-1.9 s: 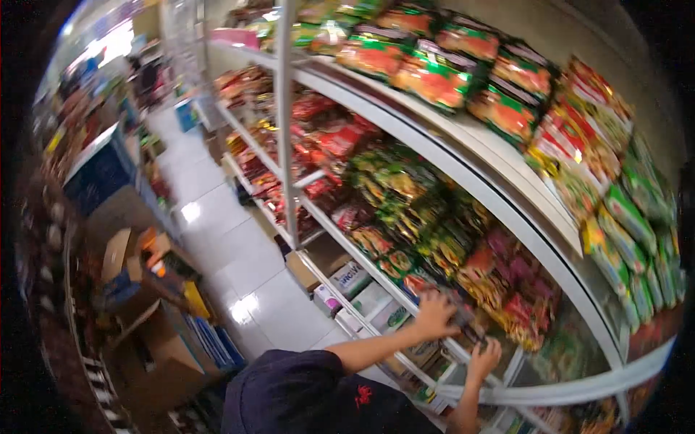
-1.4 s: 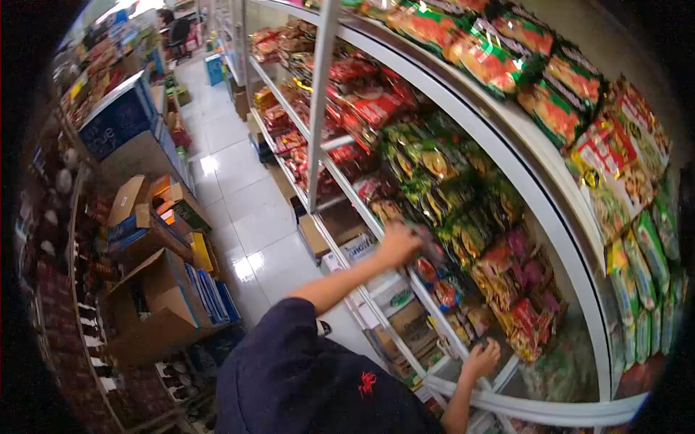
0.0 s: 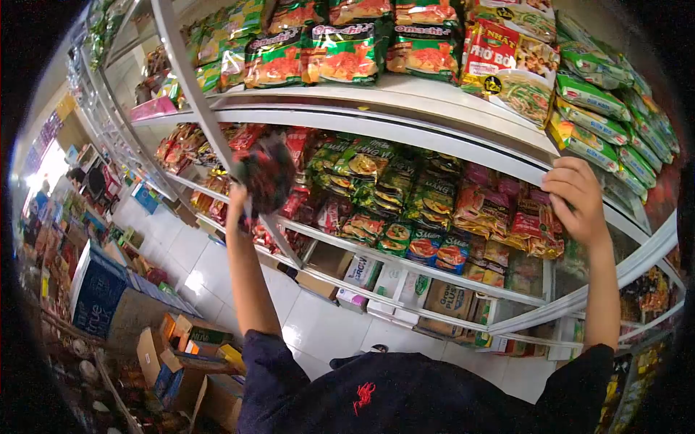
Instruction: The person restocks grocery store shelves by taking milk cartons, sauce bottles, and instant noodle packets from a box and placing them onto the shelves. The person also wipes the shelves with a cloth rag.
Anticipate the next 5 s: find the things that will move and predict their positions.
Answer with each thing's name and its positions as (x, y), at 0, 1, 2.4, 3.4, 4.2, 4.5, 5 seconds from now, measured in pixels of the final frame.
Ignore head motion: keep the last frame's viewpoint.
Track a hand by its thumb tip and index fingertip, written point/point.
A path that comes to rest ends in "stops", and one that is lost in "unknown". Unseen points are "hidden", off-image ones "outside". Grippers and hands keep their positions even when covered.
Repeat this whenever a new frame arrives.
grey rag with red and blue pattern: (265, 176) (234, 98) (462, 128) (424, 99) (247, 94) (233, 96) (249, 98)
pink-fronted white display tray of noodle packets: (396, 100) (393, 96) (380, 92) (394, 89) (392, 89) (393, 92) (390, 96)
left hand: (251, 185)/(254, 167) (230, 100)/(222, 85) (459, 107)/(444, 96) (422, 90)/(411, 75) (230, 81)/(231, 77) (222, 82)/(223, 80) (237, 92)/(236, 90)
right hand: (558, 195)/(553, 186) (545, 139)/(544, 127) (550, 111)/(547, 105) (555, 107)/(549, 100) stops

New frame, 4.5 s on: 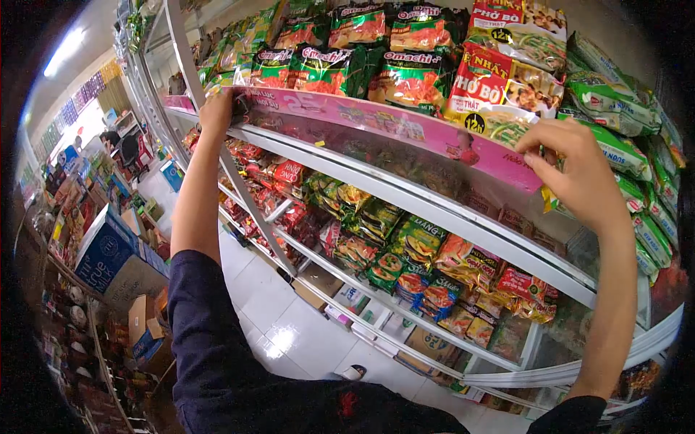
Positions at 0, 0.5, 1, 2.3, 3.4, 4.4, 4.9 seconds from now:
grey rag with red and blue pattern: (237, 110) (252, 113) (414, 180) (638, 278) (623, 301) (465, 241) (480, 227)
pink-fronted white display tray of noodle packets: (391, 122) (386, 124) (377, 119) (395, 114) (362, 118) (368, 125) (345, 114)
left hand: (228, 96)/(230, 93) (240, 106)/(242, 104) (407, 164)/(402, 131) (441, 118)/(460, 118) (448, 142)/(460, 147) (450, 243)/(480, 164) (449, 245)/(470, 210)
right hand: (534, 158)/(530, 150) (535, 159)/(535, 144) (534, 158)/(539, 135) (641, 307)/(649, 308) (604, 312)/(633, 298) (458, 250)/(469, 165) (503, 161)/(484, 154)

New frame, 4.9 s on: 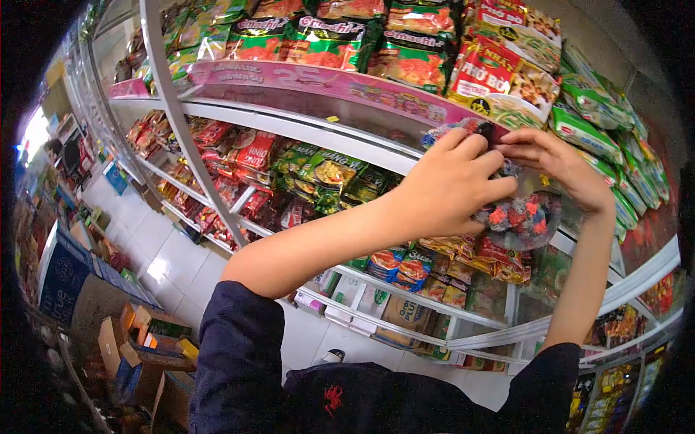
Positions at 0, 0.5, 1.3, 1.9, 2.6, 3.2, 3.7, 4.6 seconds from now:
grey rag with red and blue pattern: (508, 201) (308, 138) (254, 121) (476, 198) (597, 244) (558, 282) (430, 296) (433, 371)
pink-fronted white display tray of noodle packets: (353, 89) (348, 86) (348, 86) (376, 102) (405, 103) stops
left hand: (477, 218)/(502, 186) (278, 133)/(297, 103) (234, 121)/(242, 94) (455, 193)/(489, 169) (596, 264)/(614, 256) (552, 318)/(565, 316) (424, 307)/(434, 290) (423, 364)/(430, 355)
right hand: (542, 149)/(508, 138) (552, 137)/(500, 138) (547, 129)/(499, 136) (548, 212)/(547, 191) (587, 323)/(594, 313) (465, 355)/(476, 345) (429, 314)/(448, 299) (450, 373)/(455, 360)

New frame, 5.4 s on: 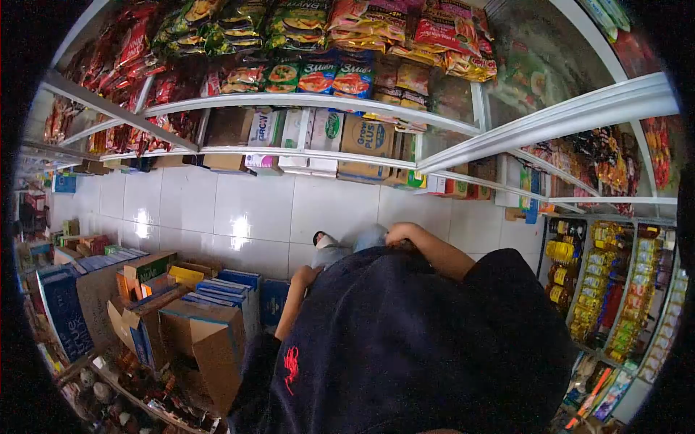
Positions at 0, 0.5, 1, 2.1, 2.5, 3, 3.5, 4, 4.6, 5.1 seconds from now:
grey rag with red and blue pattern: (404, 245) (391, 225) (449, 87) (445, 100) stops
dark grey patterned rag: hidden hidden hidden hidden (476, 156) (459, 188) (434, 234) (406, 225) (329, 128) (329, 140)
left hand: (324, 267)/(312, 277) (325, 285)/(324, 290) (319, 288)/(321, 287) (430, 289)/(423, 294) (443, 313)/(438, 319) (434, 307)/(430, 312) (403, 304)/(400, 311) (380, 308)/(380, 313) (370, 209)/(380, 202) (381, 246)/(396, 244)
right hand: (388, 247)/(394, 247) (372, 218)/(381, 212) (425, 97)/(436, 78) (492, 164)/(495, 155) (487, 147)/(481, 147) (516, 156)/(513, 154) (442, 245)/(450, 245) (423, 240)/(431, 235) (332, 145)/(327, 136) (337, 148)/(331, 140)

